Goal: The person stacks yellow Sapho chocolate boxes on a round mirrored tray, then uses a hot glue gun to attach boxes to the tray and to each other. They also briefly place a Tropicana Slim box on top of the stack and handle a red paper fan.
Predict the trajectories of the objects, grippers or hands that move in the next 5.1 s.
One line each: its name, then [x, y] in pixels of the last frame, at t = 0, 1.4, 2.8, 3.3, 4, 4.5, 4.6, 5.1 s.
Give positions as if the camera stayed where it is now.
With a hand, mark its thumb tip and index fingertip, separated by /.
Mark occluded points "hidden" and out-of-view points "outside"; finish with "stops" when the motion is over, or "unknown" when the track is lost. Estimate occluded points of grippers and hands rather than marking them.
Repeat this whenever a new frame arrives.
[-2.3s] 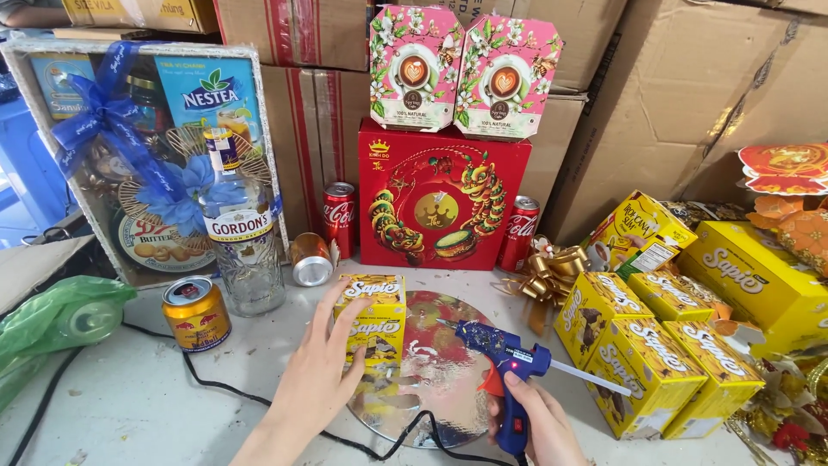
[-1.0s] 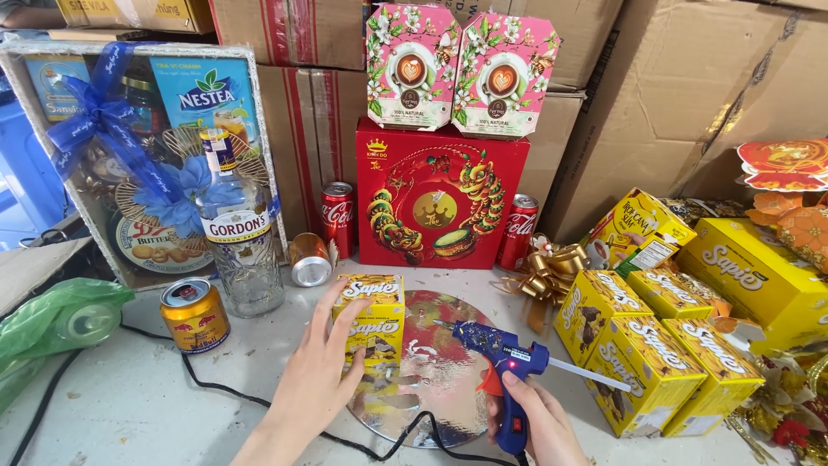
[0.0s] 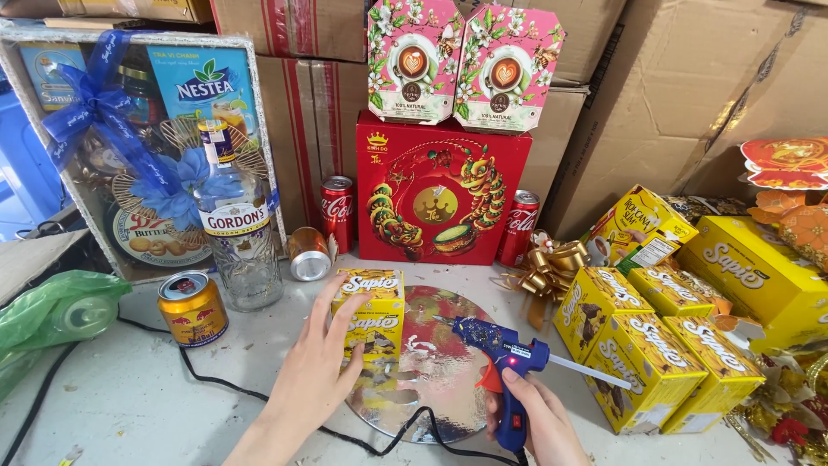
blue hot glue gun: [507, 349] [507, 350] [518, 349] [510, 346] [493, 375] stops
left hand: [358, 348]/[367, 301] [356, 348]/[366, 301] [357, 323]/[334, 269] [335, 301]/[346, 295] [352, 308]/[358, 304] stops
right hand: [504, 365]/[493, 382] [504, 365]/[492, 383] [505, 363]/[488, 359] [463, 373]/[481, 381] [451, 392]/[459, 396] [452, 386]/[459, 398] [453, 387]/[458, 399] [450, 389]/[462, 406]

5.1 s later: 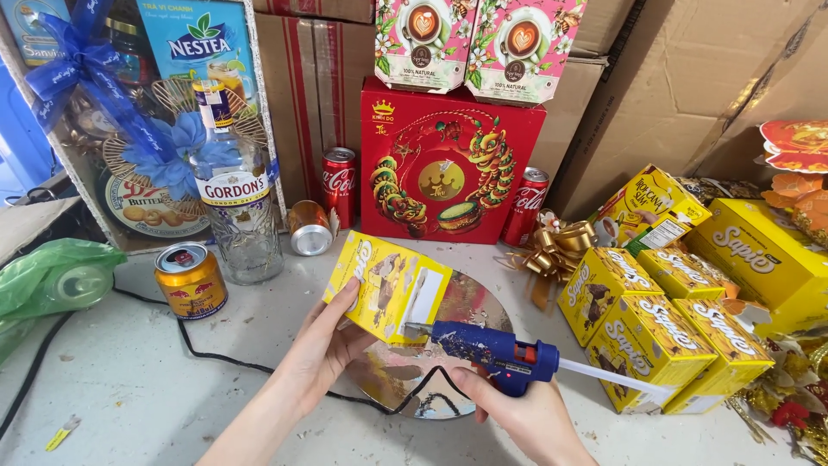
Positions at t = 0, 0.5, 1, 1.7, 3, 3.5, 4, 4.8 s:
blue hot glue gun: [501, 352] [501, 350] [525, 331] [529, 333] [515, 312] [471, 386] outside outside
yellow Sapho chocolate box: [387, 287] [380, 283] [380, 285] [397, 298] [353, 269] [357, 278] [372, 290] [393, 275]
left hand: [357, 287]/[362, 282] [349, 283]/[356, 276] [349, 284]/[355, 281] [368, 294]/[371, 291] [328, 271]/[320, 262] [354, 282]/[302, 233] [370, 304]/[317, 234] [352, 301]/[346, 271]
right hand: [456, 369]/[468, 386] [459, 364]/[465, 378] [476, 342]/[489, 357] [484, 344]/[497, 380] [481, 350]/[480, 340] unknown

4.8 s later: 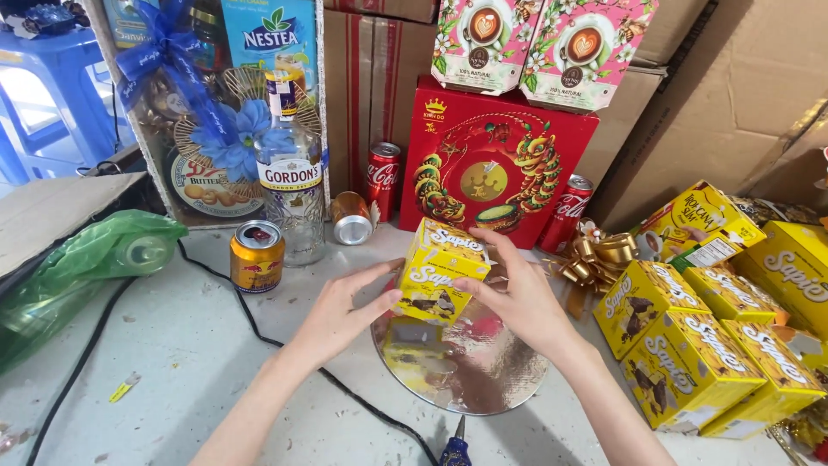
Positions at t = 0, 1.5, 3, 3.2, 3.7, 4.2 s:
yellow Sapho chocolate box: [441, 271] [426, 279] [418, 280] stops
yellow Sapho chocolate box: [642, 300] [642, 300] [642, 300] [642, 300] [625, 311] [547, 276]
left hand: [402, 292]/[393, 263] [388, 299]/[395, 274] [377, 305]/[376, 288] [377, 309]/[378, 285] [348, 286]/[363, 267] [354, 284]/[365, 264]
right hand: [456, 287]/[470, 231] [446, 296]/[466, 249] [441, 301]/[454, 255] [441, 303]/[454, 252] [607, 264]/[644, 249] [556, 274]/[544, 233]

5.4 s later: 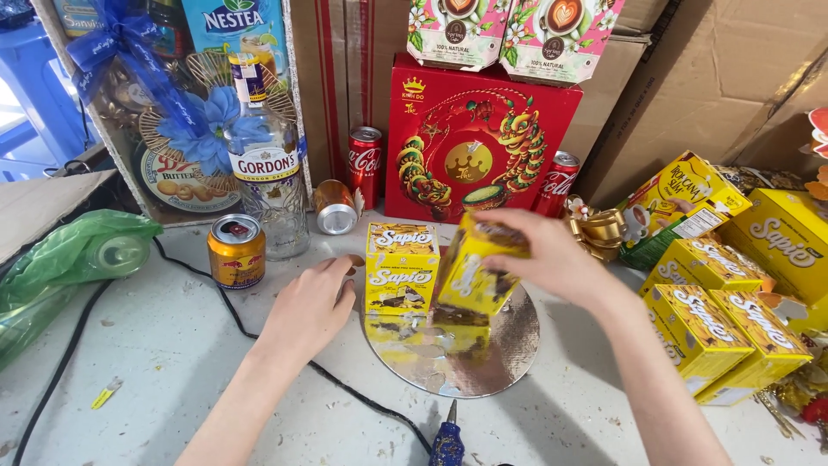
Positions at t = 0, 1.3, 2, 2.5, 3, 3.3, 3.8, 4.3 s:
yellow Sapho chocolate box: [483, 268] [598, 274] stops
left hand: [348, 282]/[355, 262] [368, 275]/[387, 240] [371, 292]/[386, 248] [381, 292]/[387, 246] [380, 288]/[389, 243] stops
right hand: [484, 262]/[474, 212] [431, 272]/[408, 242] [429, 279]/[415, 250] [423, 283]/[417, 250] stops

